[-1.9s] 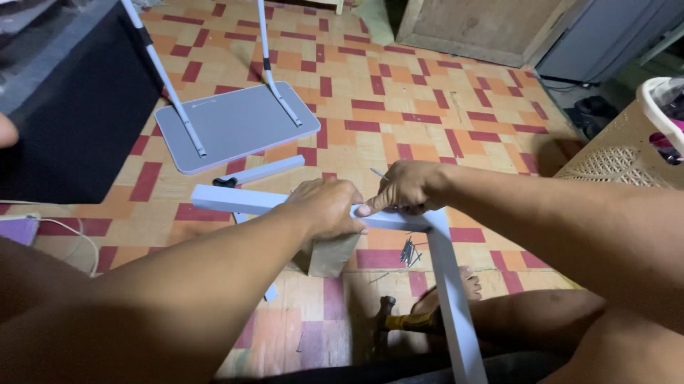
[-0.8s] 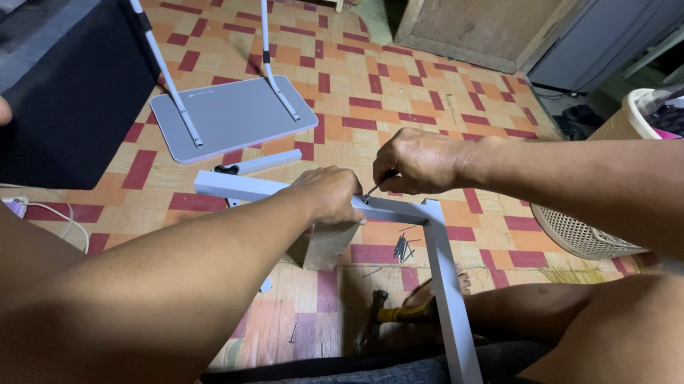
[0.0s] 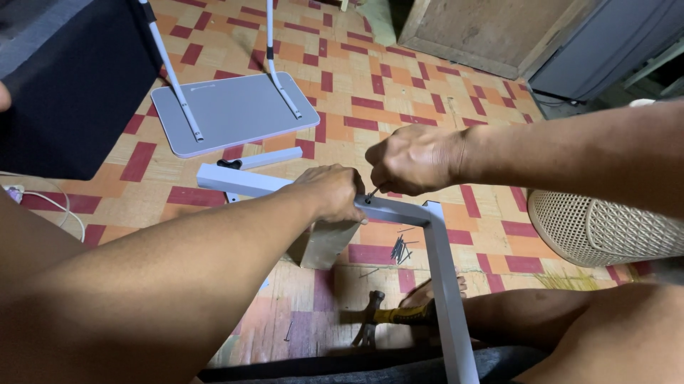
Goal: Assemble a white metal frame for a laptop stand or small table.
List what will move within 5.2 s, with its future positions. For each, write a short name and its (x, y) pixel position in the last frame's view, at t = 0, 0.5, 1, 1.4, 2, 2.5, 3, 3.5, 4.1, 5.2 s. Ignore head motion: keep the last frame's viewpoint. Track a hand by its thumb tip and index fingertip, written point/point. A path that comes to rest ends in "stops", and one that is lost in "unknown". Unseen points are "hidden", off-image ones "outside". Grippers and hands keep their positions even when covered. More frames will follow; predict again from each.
white metal T-shaped frame: (398, 211) (396, 213) (397, 214) (397, 213) (398, 210) (396, 213) (398, 220) (405, 218) (396, 218) (378, 213)
small black-handled screwdriver: (381, 186) (377, 193) (372, 197) (374, 195) (376, 192) (373, 192) (372, 202) (381, 199) (371, 201) (389, 200)
left hand: (365, 224)/(357, 201) (365, 227)/(352, 211) (363, 226)/(350, 207) (364, 227)/(351, 208) (365, 223)/(354, 206) (361, 228)/(350, 209) (346, 230)/(344, 216) (350, 227)/(350, 216) (342, 226)/(342, 219) (340, 223)/(349, 206)
right hand: (387, 190)/(389, 186) (389, 198)/(384, 189) (391, 202)/(394, 198) (377, 190)/(394, 184) (390, 191)/(399, 187) (383, 179)/(384, 182) (386, 196)/(390, 196) (387, 195)/(401, 190) (374, 198)/(394, 191) (376, 225)/(381, 207)

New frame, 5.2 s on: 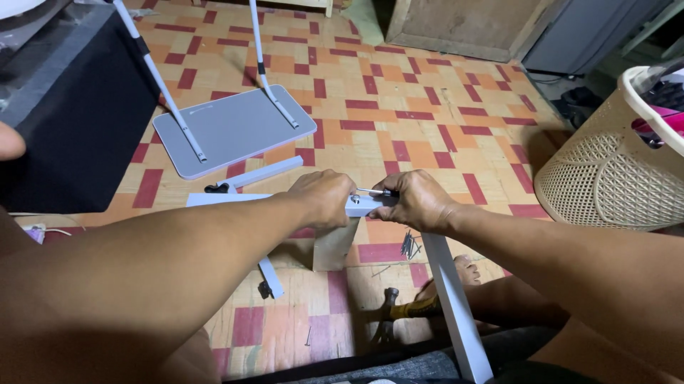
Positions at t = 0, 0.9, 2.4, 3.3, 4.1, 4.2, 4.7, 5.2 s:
white metal T-shaped frame: (374, 207) (381, 206) (390, 205) (393, 205) (398, 207) (402, 206) (400, 209) (407, 213)
small black-handled screwdriver: (383, 193) (391, 197) (378, 174) (379, 175) (373, 188) (379, 190) (375, 192) (387, 199)
left hand: (339, 221)/(346, 204) (363, 213)/(365, 200) (348, 217)/(343, 202) (352, 215)/(348, 206) (353, 230)/(351, 214) (343, 226)/(341, 211) (338, 222)/(336, 212) (343, 225)/(347, 215)
right hand: (373, 219)/(376, 201) (383, 215)/(390, 203) (382, 182)/(378, 174) (383, 185)/(379, 177) (372, 185)/(382, 179) (382, 189)/(402, 176) (374, 191)/(392, 188) (390, 197)/(411, 191)

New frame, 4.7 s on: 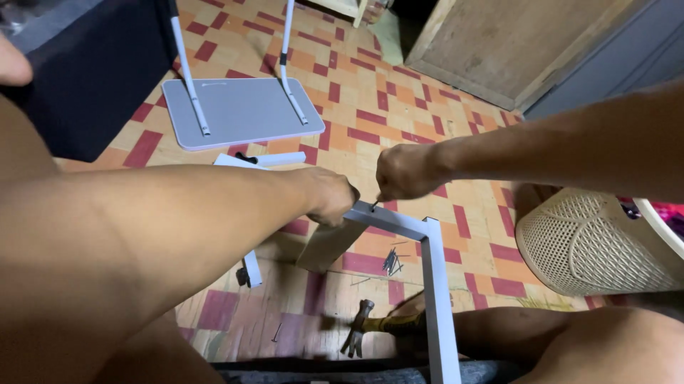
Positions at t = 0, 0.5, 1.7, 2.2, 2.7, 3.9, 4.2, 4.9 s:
small black-handled screwdriver: (377, 201) (386, 209) (376, 197) (377, 207) (389, 180) (384, 185) (383, 186) (417, 150)
left hand: (334, 221)/(333, 211) (337, 225)/(344, 216) (326, 217)/(331, 211) (329, 219)/(341, 211) (329, 214)/(328, 211) (343, 224)/(336, 204) (358, 209)/(367, 186) (364, 204)/(368, 185)
right hand: (377, 200)/(395, 200) (389, 208)/(412, 206) (388, 199)/(396, 192) (382, 206)/(392, 213) (384, 110)/(399, 140) (383, 146)/(373, 172) (385, 142)/(374, 180) (415, 148)/(413, 153)

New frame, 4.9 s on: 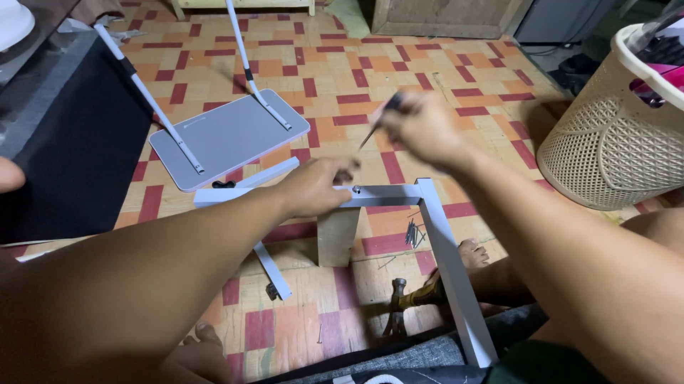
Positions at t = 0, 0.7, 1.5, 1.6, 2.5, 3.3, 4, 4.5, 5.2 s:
small black-handled screwdriver: (382, 119) (378, 138) (374, 159) (364, 160) (363, 159) (359, 177) (402, 185) (430, 191) (416, 247)
left hand: (350, 188)/(351, 169) (351, 198)/(349, 188) (339, 221)/(330, 204) (338, 217)/(322, 200) (325, 209)/(322, 197) (342, 201)/(343, 192) (343, 218)/(341, 203) (329, 208)/(332, 198) (343, 211)/(344, 200)
right hand: (378, 118)/(379, 123) (444, 228)/(436, 234) (378, 157)/(374, 153) (375, 164)/(367, 157) (367, 167)/(363, 163) (372, 153)/(387, 145) (391, 151)/(405, 148) (407, 203)/(413, 214) (410, 257)/(411, 266)

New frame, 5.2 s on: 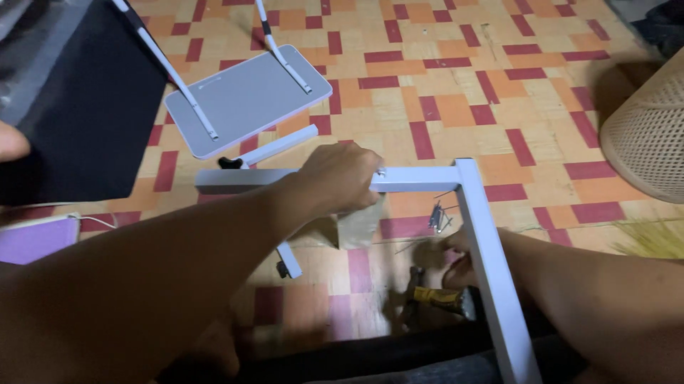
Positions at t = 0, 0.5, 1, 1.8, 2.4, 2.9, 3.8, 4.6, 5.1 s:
claw hammer with yellow and black handle: (445, 299) (481, 249) (615, 203) (499, 284) (486, 291) (481, 302) (540, 277) (493, 293) (553, 215)
left hand: (369, 197)/(372, 183) (365, 201)/(365, 183) (365, 211)/(363, 188) (369, 210)/(361, 189) (367, 210)/(362, 190) stops
right hand: (441, 246)/(440, 255) (484, 199)/(496, 204) (559, 153)/(547, 163) (460, 252)/(471, 201) (479, 250)/(483, 212) (465, 271)/(481, 205) (493, 219)/(460, 190) (480, 235)/(477, 202) (508, 192)/(525, 113)

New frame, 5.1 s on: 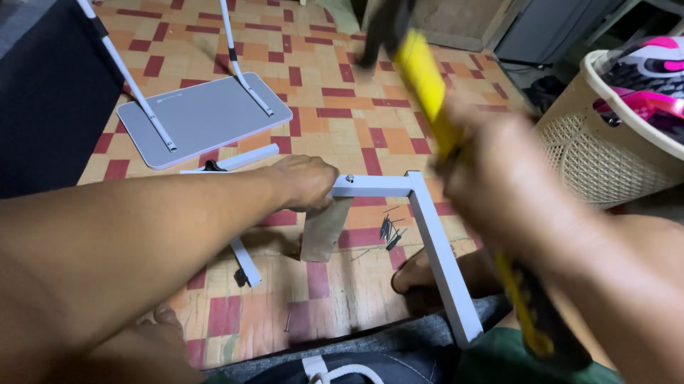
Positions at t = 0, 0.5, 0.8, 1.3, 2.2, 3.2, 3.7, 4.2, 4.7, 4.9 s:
claw hammer with yellow and black handle: (461, 153) (452, 220) (458, 235) (438, 221) (440, 198) (432, 212) (433, 203) (491, 116) (467, 204) (461, 221)
left hand: (325, 203)/(321, 190) (337, 207)/(336, 191) (339, 198)/(338, 188) (330, 204)/(325, 189) (325, 204)/(320, 191) (317, 208)/(306, 198) (314, 208)/(309, 196) (314, 206)/(307, 198) (343, 214)/(329, 193) (346, 200)/(342, 186)
right hand: (437, 171)/(444, 117) (428, 242)/(433, 188) (435, 255)/(439, 199) (420, 242)/(424, 188) (412, 242)/(426, 170) (418, 223)/(411, 187) (450, 182)/(438, 157) (469, 112)/(462, 71) (446, 214)/(456, 169) (439, 231)/(445, 185)

